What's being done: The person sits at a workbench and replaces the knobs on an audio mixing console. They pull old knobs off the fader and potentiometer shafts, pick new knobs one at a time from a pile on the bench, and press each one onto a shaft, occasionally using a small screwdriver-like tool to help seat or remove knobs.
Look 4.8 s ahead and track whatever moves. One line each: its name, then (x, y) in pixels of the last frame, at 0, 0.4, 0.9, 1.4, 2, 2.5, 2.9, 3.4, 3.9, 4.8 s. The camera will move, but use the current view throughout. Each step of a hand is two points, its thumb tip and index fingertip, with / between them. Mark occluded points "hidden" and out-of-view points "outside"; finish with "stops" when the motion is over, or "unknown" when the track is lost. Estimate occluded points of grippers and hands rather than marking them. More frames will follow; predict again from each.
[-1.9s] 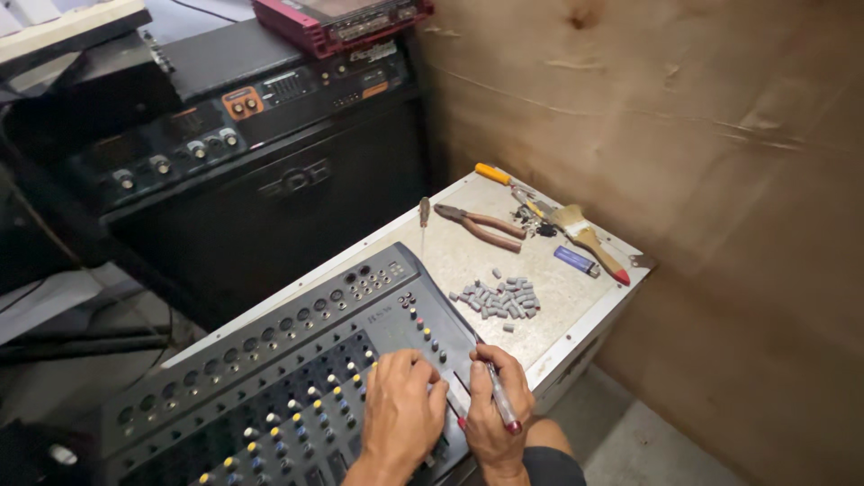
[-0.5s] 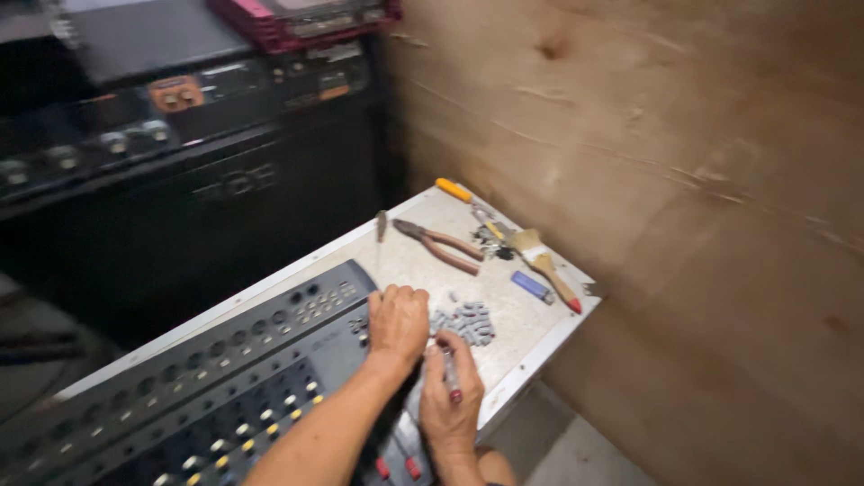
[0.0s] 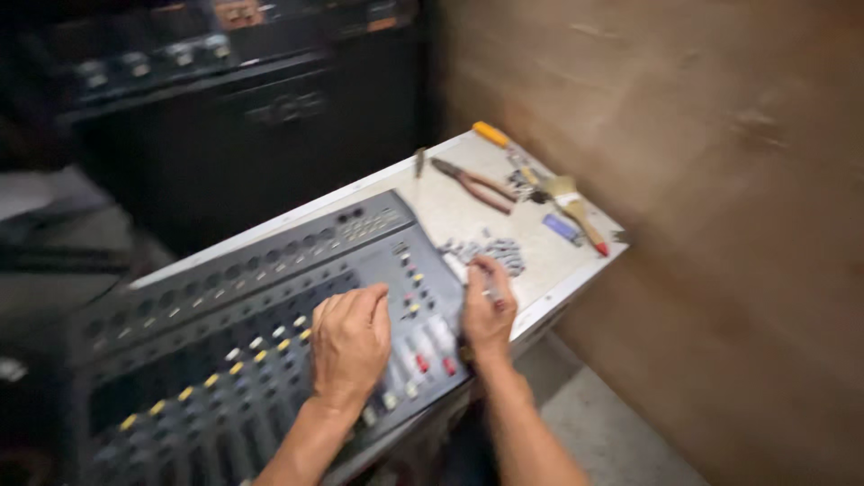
clear and red tester screwdriver: (490, 288) (430, 332) (314, 415) (290, 431) (290, 450) (300, 459) (288, 468) (300, 446) (386, 389) (395, 383)
small gray mixer knob: hidden hidden hidden hidden (247, 430) (246, 442) (244, 440) (261, 414) (304, 386) (307, 387)
left hand: (384, 302)/(383, 291) (275, 393)/(269, 377) (247, 427)/(237, 425) (241, 426)/(239, 416) (245, 438)/(232, 432) (244, 450)/(233, 441) (238, 449)/(236, 433) (256, 421)/(255, 405) (303, 392)/(301, 378) (308, 398)/(305, 384)
right hand: (475, 268)/(477, 260) (404, 312)/(399, 297) (280, 403)/(277, 390) (265, 424)/(253, 410) (259, 436)/(251, 429) (267, 451)/(259, 436) (258, 450)/(249, 442) (273, 429)/(268, 416) (350, 378)/(341, 366) (363, 379)/(359, 373)

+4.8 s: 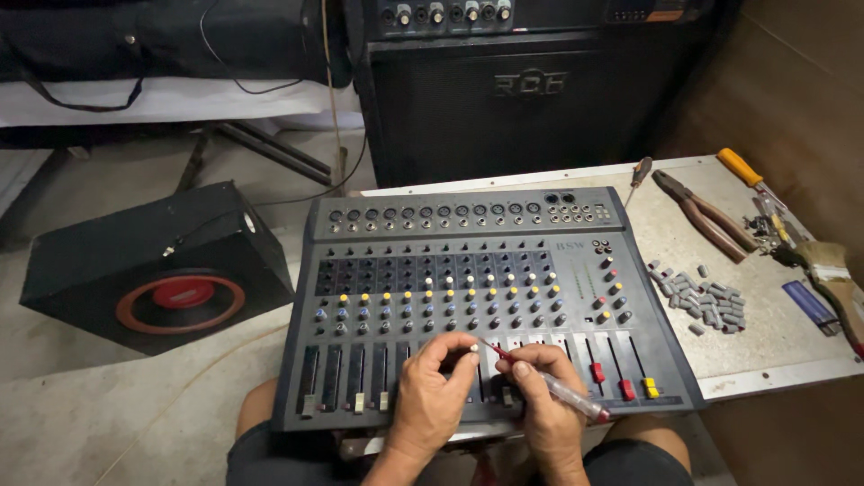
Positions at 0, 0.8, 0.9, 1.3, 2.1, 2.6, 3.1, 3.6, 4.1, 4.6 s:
clear and red tester screwdriver: (551, 385) (549, 386) (549, 386) (548, 386) (546, 386) (547, 386) (546, 390) (542, 392) (544, 400) (538, 398)
right hand: (521, 365)/(517, 358) (519, 367)/(513, 360) (519, 367)/(514, 360) (518, 371)/(512, 363) (518, 368)/(512, 363) (518, 368)/(512, 361) (519, 376)/(508, 365) (510, 375)/(500, 366) (495, 375)/(495, 363) (491, 371)/(492, 361)

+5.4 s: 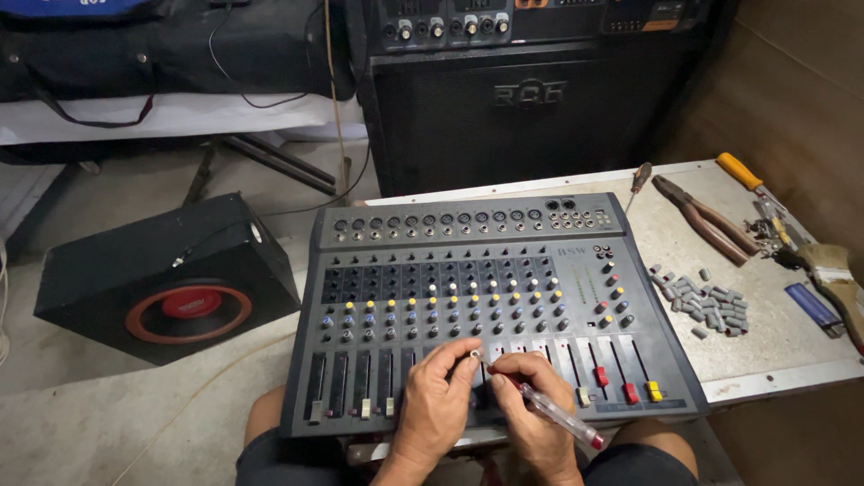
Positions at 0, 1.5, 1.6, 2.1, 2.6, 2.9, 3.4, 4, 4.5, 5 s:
clear and red tester screwdriver: (545, 405) (550, 405) (550, 406) (550, 405) (550, 407) (577, 401) (526, 410) (542, 435) (524, 423) (528, 468)
small gray mixer knob: (477, 354) (482, 356) (483, 356) (482, 356) (483, 359) (475, 355) (489, 363) (481, 390) (442, 391) (452, 408)
left hand: (472, 358)/(474, 342) (478, 360)/(481, 345) (477, 361)/(480, 345) (477, 359)/(481, 346) (478, 360)/(481, 346) (473, 358)/(475, 345) (474, 362)/(479, 351) (479, 399)/(481, 378) (442, 400)/(445, 378) (452, 421)/(456, 400)
right hand: (497, 379)/(498, 369) (498, 378)/(502, 368) (498, 378)/(503, 368) (499, 376)/(502, 369) (498, 378)/(502, 370) (524, 371)/(524, 359) (489, 374)/(499, 357) (493, 400)/(502, 377) (557, 478)/(535, 429) (497, 454)/(501, 431)

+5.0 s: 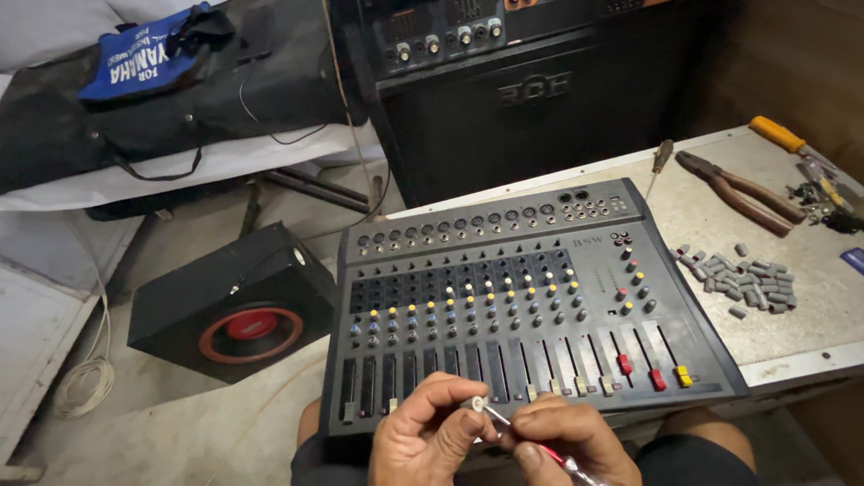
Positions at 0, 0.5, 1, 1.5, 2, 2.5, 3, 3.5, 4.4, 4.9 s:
clear and red tester screwdriver: (556, 459) (555, 460) (555, 463) (552, 461) (560, 462) (591, 458) (566, 454) (562, 454) (545, 454) (541, 452)
left hand: (477, 415)/(482, 396) (463, 402)/(475, 385) (459, 395)/(472, 387) (464, 400)/(476, 389) (471, 404)/(478, 390) (460, 400)/(470, 387) (452, 388)/(470, 377) (454, 391)/(472, 389) (444, 377)/(469, 386) (448, 380)/(473, 391)
right hand: (524, 447)/(526, 423) (519, 440)/(529, 427) (527, 437)/(542, 431) (519, 428)/(527, 426) (519, 429)/(526, 428) (531, 437)/(534, 424) (519, 434)/(528, 417) (510, 433)/(517, 419) (504, 424)/(514, 415) (497, 422)/(506, 414)

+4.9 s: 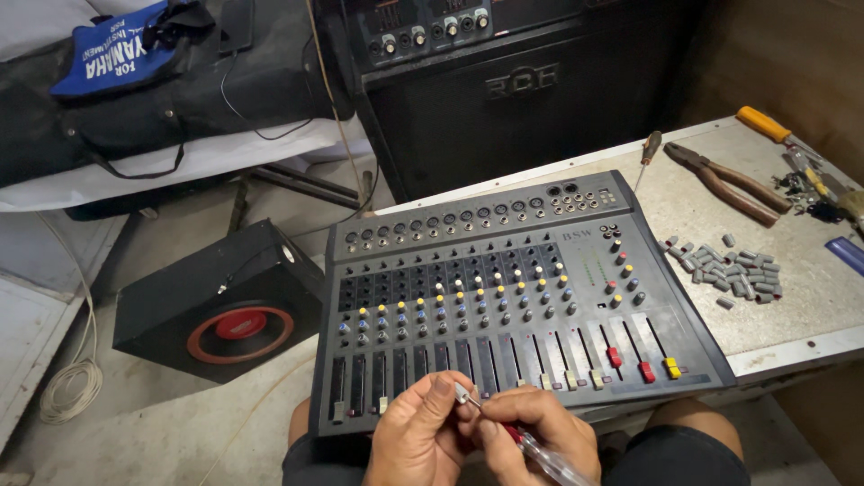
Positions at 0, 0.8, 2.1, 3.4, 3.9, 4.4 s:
clear and red tester screwdriver: (531, 447) (583, 451) (553, 443) (552, 438) hidden hidden
small gray mixer knob: (460, 393) (483, 409) (467, 389) (479, 387) (460, 378) (464, 371)
left hand: (438, 376)/(463, 387) (463, 394)/(479, 402) (452, 388)/(466, 372) (464, 384)/(472, 370) (446, 379)/(457, 366) (448, 370)/(460, 355)
right hand: (487, 417)/(496, 409) (507, 422)/(512, 418) (498, 412)/(506, 405) (503, 405)/(510, 401) unknown

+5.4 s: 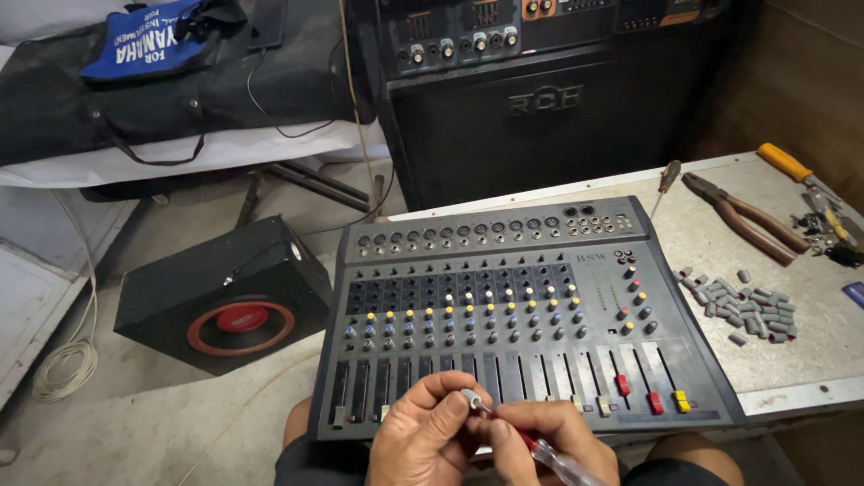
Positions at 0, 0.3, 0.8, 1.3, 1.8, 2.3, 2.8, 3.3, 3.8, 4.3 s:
clear and red tester screwdriver: (544, 452) (545, 451) (563, 457) (529, 433) (530, 432) (532, 428) (532, 429) (540, 420) (485, 358) (499, 364)
small gray mixer knob: (471, 398) (475, 402) (461, 386) (469, 390) (472, 386) (471, 384) (473, 381) (456, 364) (379, 316) (358, 313)
left hand: (456, 398)/(464, 382) (462, 402)/(466, 386) (446, 385)/(454, 376) (456, 391)/(464, 379) (457, 392)/(462, 374) (456, 388)/(461, 373) (463, 387)/(467, 369) (440, 367)/(445, 353) (376, 319)/(374, 312) (355, 313)/(353, 304)
right hand: (505, 421)/(511, 418) (497, 416)/(502, 413) (522, 401)/(521, 390) (478, 407)/(493, 387) (481, 405)/(497, 389) (479, 403)/(500, 385) (480, 401)/(498, 388) (504, 384)/(492, 357) (450, 332)/(458, 319) (470, 338)/(467, 324)

